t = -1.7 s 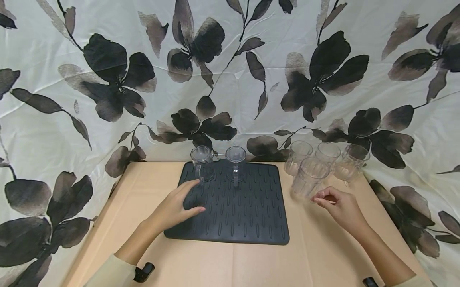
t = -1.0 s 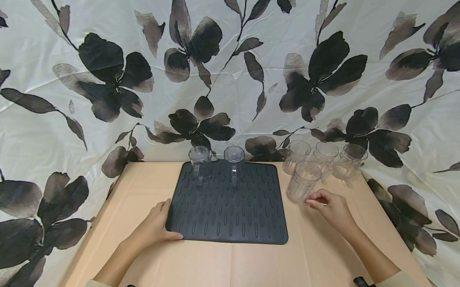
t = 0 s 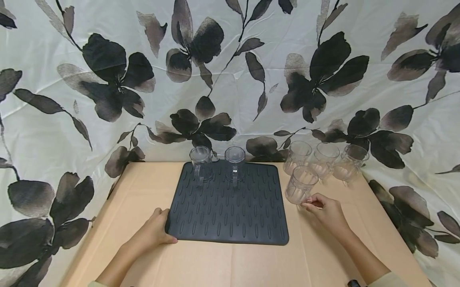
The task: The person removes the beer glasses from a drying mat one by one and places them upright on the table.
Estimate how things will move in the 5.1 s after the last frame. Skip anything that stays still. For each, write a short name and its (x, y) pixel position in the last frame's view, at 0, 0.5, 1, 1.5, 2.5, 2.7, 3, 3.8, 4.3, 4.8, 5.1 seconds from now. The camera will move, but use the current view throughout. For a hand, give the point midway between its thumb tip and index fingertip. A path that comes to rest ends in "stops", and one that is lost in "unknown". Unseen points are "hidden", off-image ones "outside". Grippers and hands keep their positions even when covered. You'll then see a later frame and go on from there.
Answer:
clear glass beer mug: (235, 164) (235, 164) (235, 164) (235, 164) (235, 164) (235, 164) (235, 164) (235, 163) (233, 163) (236, 160) (241, 155)
right hand: (305, 207) (305, 207) (309, 204) (321, 183) (257, 165) (246, 167) (237, 174) (229, 179) (229, 179) (231, 177) (236, 173)

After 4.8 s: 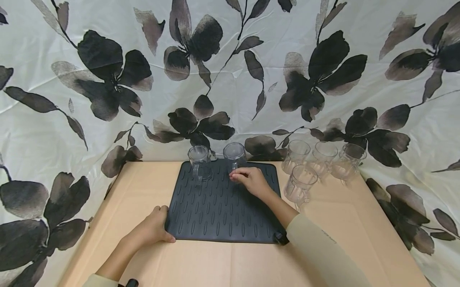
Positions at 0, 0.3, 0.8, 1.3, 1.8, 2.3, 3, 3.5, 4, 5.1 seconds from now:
clear glass beer mug: (235, 159) (240, 154) (254, 145) (275, 136) (287, 135) (290, 135) (289, 137) (285, 142) (281, 143) (274, 138)
left hand: (169, 226) (169, 226) (170, 226) (165, 209) (170, 174) (200, 145) (257, 129) (265, 140) (264, 144) (256, 143)
right hand: (229, 176) (234, 172) (250, 164) (269, 159) (284, 159) (287, 163) (281, 165) (276, 170) (274, 171) (301, 157)

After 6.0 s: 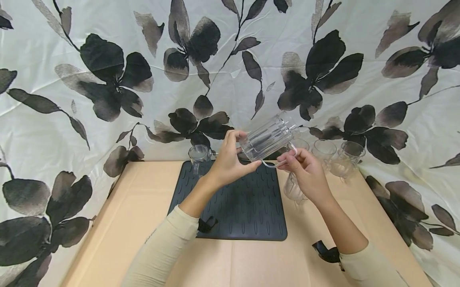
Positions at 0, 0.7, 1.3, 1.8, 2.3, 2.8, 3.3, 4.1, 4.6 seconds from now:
clear glass beer mug: (268, 138) (272, 135) (293, 132) (321, 134) (342, 146) (347, 161) (340, 171) (334, 179) (332, 182)
left hand: (252, 148) (255, 147) (243, 156) (231, 164) (215, 178) (195, 195) (177, 213) (170, 226) (170, 226)
right hand: (285, 159) (289, 159) (310, 154) (337, 159) (354, 168) (358, 184) (351, 191) (344, 199) (342, 203)

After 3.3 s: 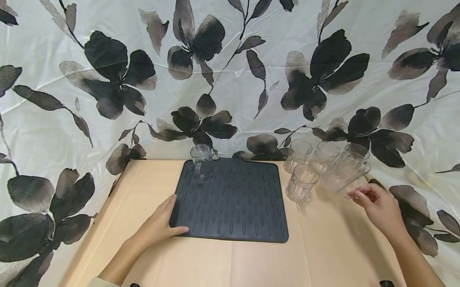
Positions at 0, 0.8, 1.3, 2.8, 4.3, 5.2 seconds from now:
clear glass beer mug: (345, 173) (338, 180) stops
left hand: (179, 212) (172, 226) stops
right hand: (355, 193) (347, 201) (345, 205) (340, 206) (296, 163) (231, 170)

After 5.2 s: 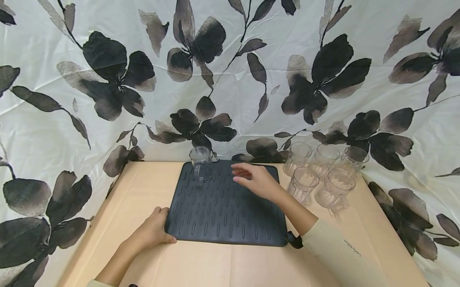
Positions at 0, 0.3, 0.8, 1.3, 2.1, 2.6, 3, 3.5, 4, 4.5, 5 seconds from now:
clear glass beer mug: (202, 163) (202, 163) (202, 163) (202, 162) (202, 162) (208, 159) (217, 149) (239, 134) (270, 128) (301, 129) (328, 125)
right hand: (230, 174) (213, 177) (197, 178) (192, 177) (197, 178) (204, 176) (214, 167) (238, 155) (269, 150) (299, 151) (324, 150)

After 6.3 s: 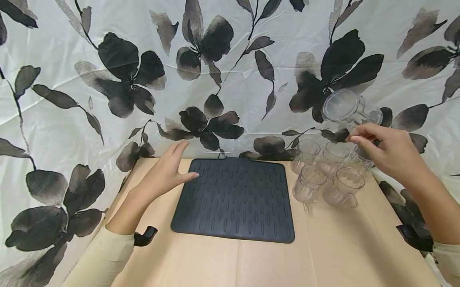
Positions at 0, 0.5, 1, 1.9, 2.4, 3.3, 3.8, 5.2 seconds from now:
clear glass beer mug: (351, 110) (345, 114) (336, 120) (304, 126) (303, 121) (295, 117) (292, 117) (354, 120)
left hand: (191, 158) (230, 135) (270, 121) (288, 127) (284, 125) (275, 131) (272, 132) (210, 165)
right hand: (352, 140) (339, 143) (325, 149) (301, 156) (306, 145) (315, 138) (310, 138) (375, 143)

